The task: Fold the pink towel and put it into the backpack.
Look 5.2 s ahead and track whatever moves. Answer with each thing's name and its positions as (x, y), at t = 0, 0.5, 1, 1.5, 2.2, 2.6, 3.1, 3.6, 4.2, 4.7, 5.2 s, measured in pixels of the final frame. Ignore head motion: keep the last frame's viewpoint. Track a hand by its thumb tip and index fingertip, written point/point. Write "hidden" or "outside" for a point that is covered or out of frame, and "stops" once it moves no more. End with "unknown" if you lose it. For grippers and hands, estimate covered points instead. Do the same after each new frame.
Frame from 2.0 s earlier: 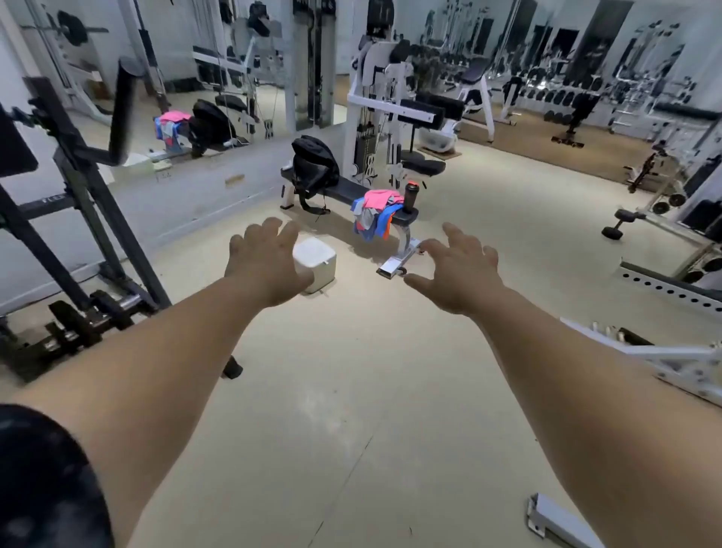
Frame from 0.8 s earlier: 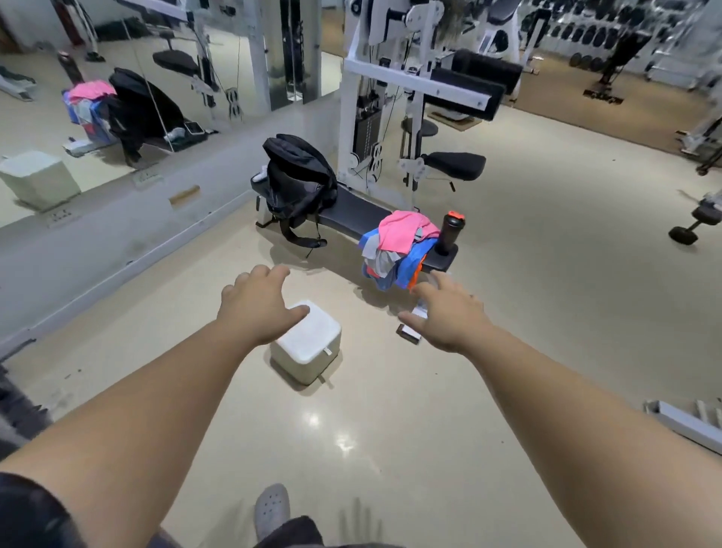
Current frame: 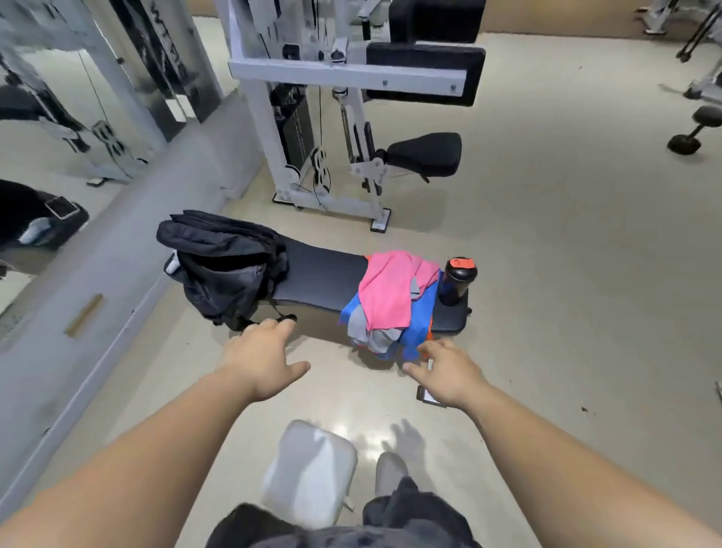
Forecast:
pink towel: (390, 288) (390, 288) (390, 288) (393, 283) (380, 279) (370, 271) (344, 305) (373, 308) (369, 293) stops
left hand: (309, 361)/(293, 325) (320, 271)/(320, 257) (344, 278)/(354, 267) (365, 284)/(373, 284) (348, 263)/(352, 263) (335, 234)/(340, 236) (329, 280)/(336, 273) (337, 273)/(334, 276) (358, 240)/(353, 242) (339, 299)/(333, 285) (325, 286)/(321, 289)
right hand: (403, 365)/(416, 352) (366, 291)/(380, 292) (357, 293)/(370, 286) (357, 309)/(372, 294) (381, 294)/(381, 292) (390, 261)/(389, 260) (371, 281)/(383, 278) (401, 291)/(407, 294) (390, 259)/(400, 248) (373, 282)/(391, 268) (388, 271)/(408, 262)

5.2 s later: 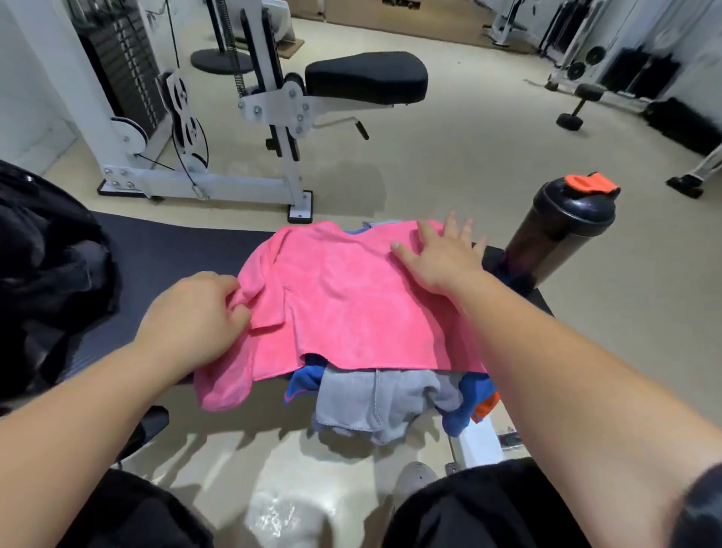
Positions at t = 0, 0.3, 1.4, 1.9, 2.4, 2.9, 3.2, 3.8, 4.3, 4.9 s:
pink towel: (350, 305) (345, 298) (353, 290) (356, 276) (352, 275) (341, 279) (305, 268) (359, 277) (394, 280) (396, 286)
left hand: (241, 306)/(231, 317) (192, 257)/(192, 274) (194, 297)/(179, 271) (218, 298)/(235, 279) (209, 307)/(204, 306) (177, 317)/(161, 314) (130, 301)/(133, 294) (359, 290)/(359, 273) (487, 324)/(482, 299) (313, 319)/(292, 324)
right hand: (393, 244)/(422, 222) (299, 293)/(313, 255) (230, 286)/(242, 251) (205, 245)/(228, 261) (222, 250)/(253, 262) (247, 224)/(255, 230) (176, 181)/(180, 189) (340, 163)/(345, 170) (448, 204)/(449, 211) (296, 260)/(300, 239)

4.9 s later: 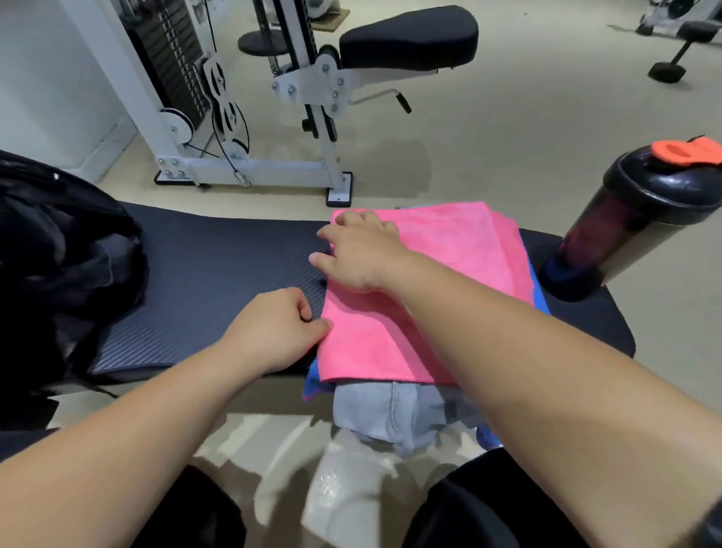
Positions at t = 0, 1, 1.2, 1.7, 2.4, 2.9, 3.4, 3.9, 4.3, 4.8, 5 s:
pink towel: (423, 282) (290, 298) (275, 303) (262, 290) (264, 295) (262, 285) (278, 295) (287, 298) (282, 330) (289, 334) (288, 334)
left hand: (328, 318)/(306, 322) (171, 327)/(191, 319) (164, 322)/(158, 330) (338, 349)/(305, 342) (323, 375)/(311, 369) (302, 356)/(310, 351) (360, 383)/(358, 382) (287, 335)/(270, 282) (265, 326)/(251, 321) (205, 280)/(205, 268) (203, 283)/(204, 267)
right hand: (312, 253)/(319, 229) (188, 241)/(220, 209) (175, 261)/(199, 224) (334, 254)/(342, 242) (324, 280)/(337, 263) (326, 253)/(340, 228) (358, 280)/(374, 243) (302, 362)/(320, 272) (327, 441)/(321, 332) (349, 252)/(341, 253) (350, 253)/(349, 256)

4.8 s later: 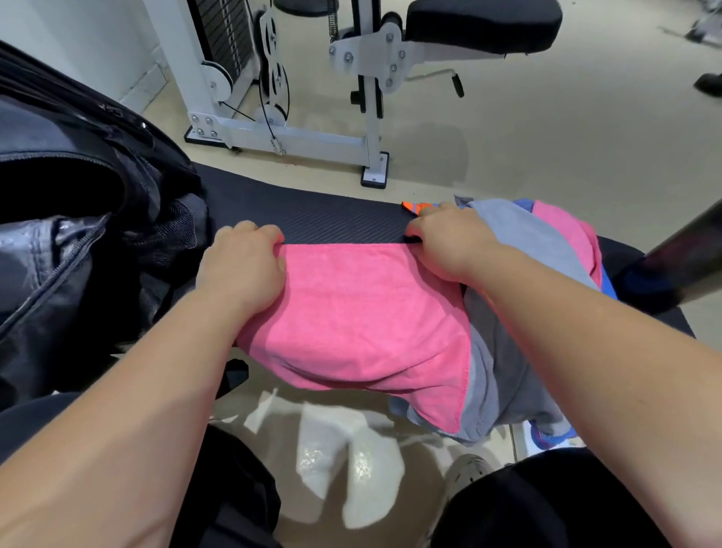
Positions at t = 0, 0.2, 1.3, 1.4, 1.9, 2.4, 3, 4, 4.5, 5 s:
pink towel: (355, 316) (354, 316) (381, 426) (370, 384) (360, 305) (361, 229) (354, 249) (346, 260) (346, 265) (347, 266)
left hand: (279, 252)/(276, 239) (275, 255)/(275, 239) (245, 269)/(248, 234) (244, 247)/(244, 225) (266, 192)/(261, 194) (285, 147)/(289, 145) (258, 266)/(253, 275) (294, 246)/(287, 229) (291, 260)/(292, 228) (289, 247)/(288, 230)
right hand: (424, 239)/(412, 239) (423, 240)/(419, 243) (547, 333)/(543, 311) (507, 285)/(499, 257) (453, 211)/(456, 199) (454, 170)/(457, 166) (442, 288)/(446, 282) (344, 266)/(357, 224) (346, 271)/(359, 228) (341, 247)/(362, 211)

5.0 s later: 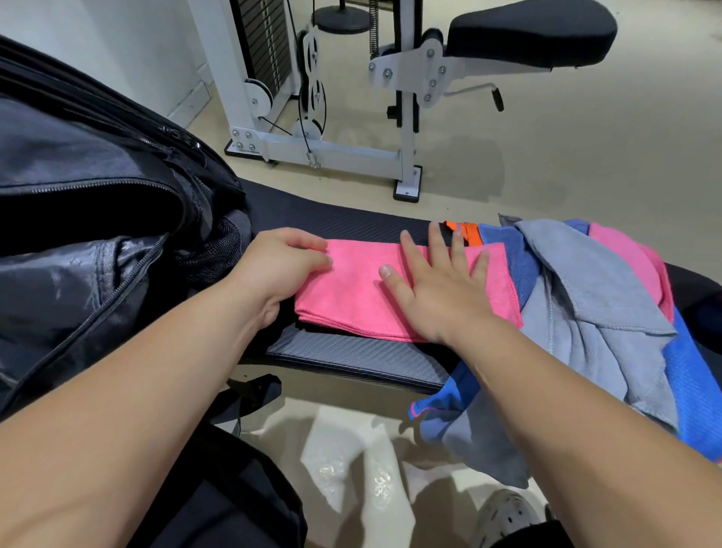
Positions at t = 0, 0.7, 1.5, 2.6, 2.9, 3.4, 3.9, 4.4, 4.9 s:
pink towel: (389, 288) (391, 287) (434, 300) (434, 279) (418, 288) (408, 311) (418, 330) (422, 335) (415, 292)
left hand: (332, 267)/(331, 250) (326, 289)/(337, 252) (465, 282)/(446, 210) (473, 327)/(447, 257) (417, 316)/(395, 236) (402, 328)/(372, 284) (388, 325)/(379, 286) (406, 325)/(397, 296) (375, 282)/(375, 270)
right hand: (384, 269)/(406, 231) (380, 282)/(402, 240) (467, 286)/(480, 235) (449, 280)/(448, 253) (426, 315)/(434, 271) (426, 314)/(442, 298) (440, 340)/(461, 321) (449, 343)/(437, 301) (433, 294)/(430, 254)

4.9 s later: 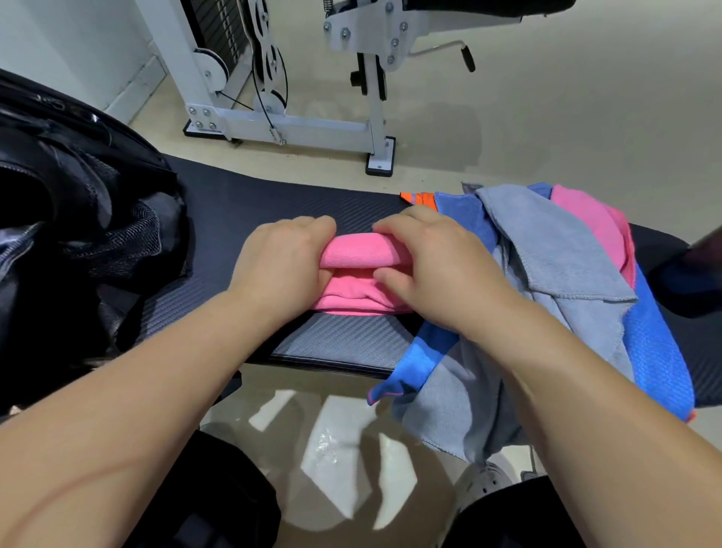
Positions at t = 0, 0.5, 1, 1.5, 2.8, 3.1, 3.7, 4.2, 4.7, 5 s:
pink towel: (361, 271) (359, 291) (346, 293) (377, 304) outside outside outside outside (13, 244) outside
black backpack: (79, 226) (79, 226) (79, 226) (79, 226) outside outside outside outside outside outside
left hand: (319, 263)/(317, 250) (345, 368)/(346, 262) (335, 336)/(340, 262) (368, 303)/(382, 234) outside outside outside outside outside/(22, 213) outside/(11, 192)
right hand: (378, 273)/(374, 229) (388, 358)/(386, 299) (357, 278)/(366, 231) (386, 300)/(393, 230) outside outside (17, 16)/outside (12, 13)/outside (8, 12)/outside outside

